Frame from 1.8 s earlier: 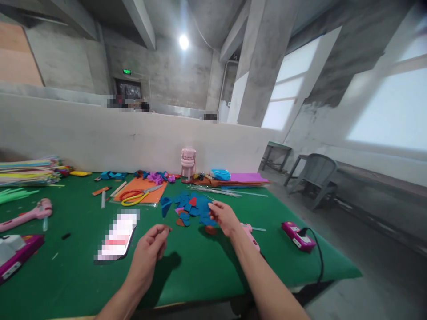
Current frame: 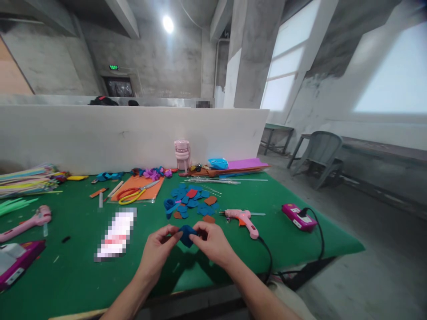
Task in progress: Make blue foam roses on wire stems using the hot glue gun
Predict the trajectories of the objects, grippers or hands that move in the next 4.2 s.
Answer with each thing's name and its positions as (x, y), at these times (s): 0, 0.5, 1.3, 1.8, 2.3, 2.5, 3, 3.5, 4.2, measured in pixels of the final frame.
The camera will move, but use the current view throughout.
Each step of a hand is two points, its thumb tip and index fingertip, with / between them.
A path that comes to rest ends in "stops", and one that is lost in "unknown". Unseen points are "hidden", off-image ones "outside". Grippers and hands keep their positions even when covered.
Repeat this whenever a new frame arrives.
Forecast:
blue foam rose on wire stem: (169, 207) (178, 209) (195, 218) (194, 220) (195, 221) (195, 221) (195, 221) (196, 222) (188, 237)
blue foam petal: (187, 236) (184, 240) (192, 255) (191, 256) (191, 256) (191, 256) (190, 255) (189, 253) (190, 262)
left hand: (183, 232)/(181, 235) (182, 235)/(182, 238) (190, 246)/(190, 250) (188, 246)/(188, 251) (188, 246)/(188, 251) (188, 245)/(188, 250) (187, 246)/(188, 250) (185, 245)/(186, 249) (183, 251)/(186, 255)
right hand: (191, 237)/(191, 239) (187, 241)/(188, 245) (207, 226)/(201, 223) (207, 225)/(200, 223) (207, 226)/(200, 226) (207, 226)/(200, 225) (205, 229)/(200, 226) (207, 229)/(205, 228) (200, 245)/(202, 228)

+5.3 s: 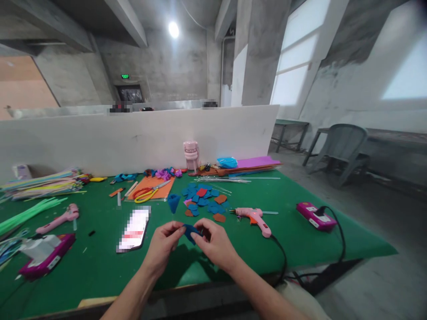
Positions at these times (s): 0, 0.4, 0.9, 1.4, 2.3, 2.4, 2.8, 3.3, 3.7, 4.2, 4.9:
blue foam rose on wire stem: (173, 204) (179, 198) (204, 212) (209, 210) (197, 206) (197, 205) (201, 206) (205, 208) stops
blue foam petal: (191, 233) (213, 210) (217, 209) (217, 208) (213, 207) stops
left hand: (187, 228)/(185, 230) (179, 221)/(185, 224) (206, 236)/(210, 234) (214, 236)/(217, 235) (205, 231)/(208, 226) (206, 232)/(208, 226) (209, 233)/(210, 228) (210, 233)/(212, 226) (206, 234)/(210, 226) stops
right hand: (192, 236)/(192, 234) (212, 212)/(216, 215) (218, 210)/(222, 217) (217, 212)/(220, 211) (217, 209)/(218, 209) (216, 209)/(217, 208) (214, 211)/(214, 209) (217, 211)/(215, 207) (217, 212)/(215, 206) (216, 212)/(214, 208) (216, 213)/(212, 215)

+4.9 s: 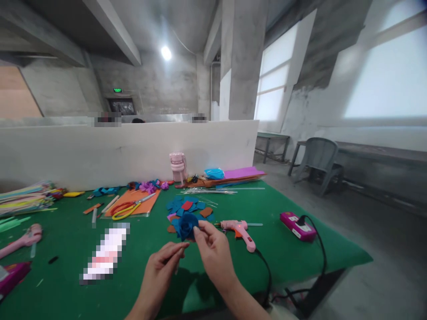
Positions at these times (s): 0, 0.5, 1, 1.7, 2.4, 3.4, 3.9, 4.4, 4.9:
blue foam rose on wire stem: (185, 227) (186, 229) (187, 230) (146, 220) (142, 225) (133, 230) (135, 230) (137, 230) (141, 231)
blue foam petal: (192, 222) (192, 224) (192, 225) (175, 260) (174, 262) (169, 251) (170, 258) (171, 257) (174, 249)
left hand: (184, 250)/(190, 245) (183, 251)/(190, 246) (183, 253)/(190, 250) (171, 249)/(170, 253) (168, 254)/(168, 261) (168, 246)/(170, 251) (172, 248)/(174, 249) (171, 250)/(172, 249) (173, 254)/(173, 255)
right hand: (194, 228)/(191, 231) (194, 231)/(190, 236) (194, 228)/(189, 234) (177, 253)/(179, 260) (179, 254)/(178, 257) (170, 260)/(171, 251) (173, 250)/(178, 249) (177, 244)/(177, 250) (175, 245)/(179, 248)

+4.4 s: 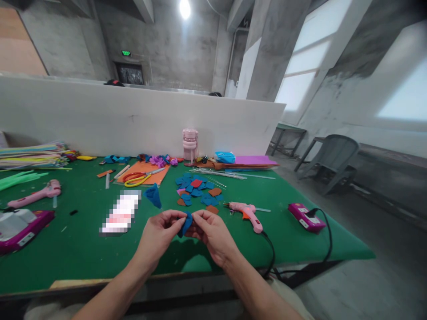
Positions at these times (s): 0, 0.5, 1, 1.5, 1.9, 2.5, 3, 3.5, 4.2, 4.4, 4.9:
blue foam petal: (186, 224) (189, 218) (185, 217) (186, 221) (186, 222) (186, 223) (186, 224) (187, 226) (186, 225) (189, 228) (195, 221)
left hand: (186, 219)/(187, 218) (188, 222)/(187, 223) (188, 221)/(187, 225) (191, 221)/(189, 225) (191, 222)/(189, 226) (191, 221)/(189, 226) (190, 221)/(187, 227) (184, 217)/(182, 222) (183, 218)/(180, 223) (183, 218)/(179, 223) (189, 222)/(185, 224)
right hand: (193, 214)/(192, 219) (191, 215)/(194, 218) (190, 218)/(189, 221) (190, 219)/(190, 222) (189, 220)/(190, 222) (189, 220)/(189, 222) (189, 220)/(189, 223) (201, 205)/(202, 208) (191, 218)/(192, 216) (193, 217)/(196, 216) (196, 216)/(199, 214)

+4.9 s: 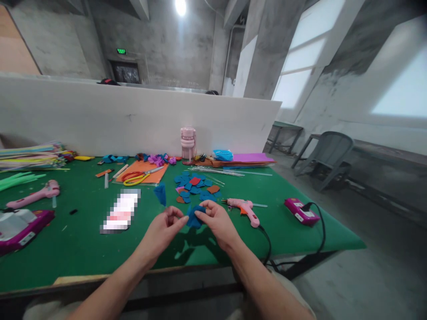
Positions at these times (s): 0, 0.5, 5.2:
blue foam rose on wire stem: (160, 194) (163, 195) (192, 212)
blue foam petal: (194, 217) (193, 219) (214, 201)
right hand: (195, 212)/(198, 210) (195, 208)/(191, 213) (214, 197)/(214, 199)

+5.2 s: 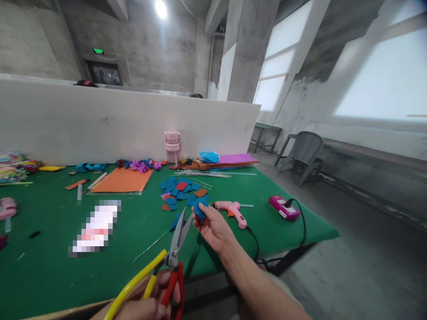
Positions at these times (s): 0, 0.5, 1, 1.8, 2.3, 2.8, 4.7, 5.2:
blue foam petal: (200, 208) (199, 209) (198, 209) (196, 209) (193, 213) (193, 213) (197, 209) (189, 215)
scissors with yellow and red handles: hidden hidden (170, 262) (171, 260) (172, 258) (171, 256) hidden (130, 178)
right hand: (199, 204)/(200, 206) (198, 205)/(200, 208) (197, 206)/(198, 207) (196, 206)/(195, 207) (192, 214)/(190, 213) (191, 216)/(190, 214) (196, 211)/(196, 214) (187, 217)/(185, 220)

